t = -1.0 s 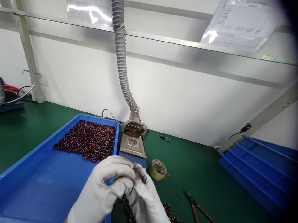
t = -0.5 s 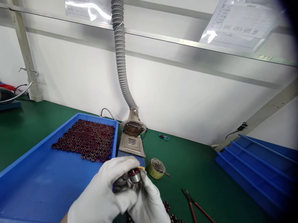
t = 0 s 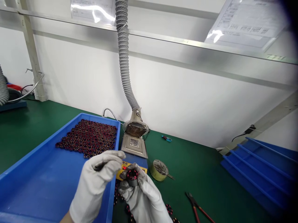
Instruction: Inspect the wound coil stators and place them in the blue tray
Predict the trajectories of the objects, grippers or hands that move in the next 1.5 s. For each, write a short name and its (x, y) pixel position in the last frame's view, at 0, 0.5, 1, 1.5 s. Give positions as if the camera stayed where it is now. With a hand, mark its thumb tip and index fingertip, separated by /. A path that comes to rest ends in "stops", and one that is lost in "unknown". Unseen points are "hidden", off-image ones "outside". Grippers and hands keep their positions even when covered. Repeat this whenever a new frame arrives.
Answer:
red wound coil stator: (132, 175) (132, 173) (139, 168) hidden
silver metal ring gauge: (133, 182) (132, 181) (140, 175) hidden
left hand: (118, 163)/(121, 165) (120, 166)/(122, 159) (126, 180)/(130, 160) (133, 181)/(136, 177)
right hand: (133, 169)/(133, 166) (135, 168)/(137, 165) (147, 172)/(140, 165) (137, 181)/(134, 169)

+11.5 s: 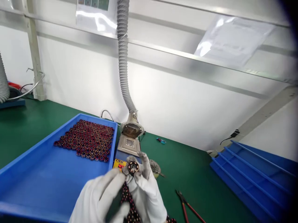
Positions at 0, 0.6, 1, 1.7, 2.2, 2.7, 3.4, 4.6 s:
copper wound coil stator: (133, 167) (138, 171) hidden hidden (131, 165) (126, 170) (129, 167) (130, 181)
silver metal ring gauge: hidden (136, 178) (134, 175) (130, 170) (130, 170) (126, 176) (128, 172) (129, 188)
left hand: (124, 192)/(122, 171) (131, 173)/(139, 168) (130, 169)/(137, 160) (130, 172)/(136, 164) (126, 174)/(135, 161) (120, 157)/(123, 159) (134, 184)/(133, 163) (117, 165)/(116, 165)
right hand: (137, 175)/(139, 161) (149, 167)/(147, 170) (133, 167)/(135, 160) (136, 170)/(132, 161) (136, 172)/(130, 164) (131, 172)/(124, 164) (136, 173)/(129, 162) (133, 174)/(128, 169)

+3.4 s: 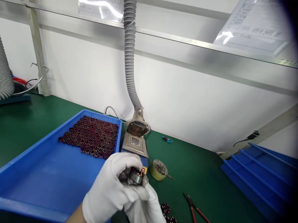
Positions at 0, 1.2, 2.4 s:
copper wound coil stator: (137, 172) (138, 186) (138, 180)
silver metal ring gauge: (136, 178) (136, 194) hidden
left hand: (143, 193)/(142, 169) (125, 173)/(123, 173) (134, 168)/(132, 163)
right hand: (145, 180)/(136, 166) (141, 179)/(135, 172) (129, 184)/(139, 195)

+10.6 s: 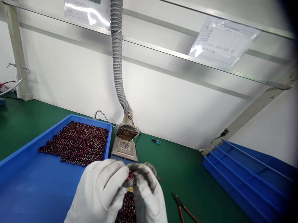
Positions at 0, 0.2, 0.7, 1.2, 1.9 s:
left hand: (121, 184)/(127, 169) (117, 182)/(126, 168) (121, 179)/(129, 170) (119, 181)/(124, 164) (114, 172)/(116, 162)
right hand: (139, 175)/(136, 168) (130, 174)/(128, 166) (125, 175)/(127, 167) (137, 174)/(127, 167) (133, 179)/(127, 173)

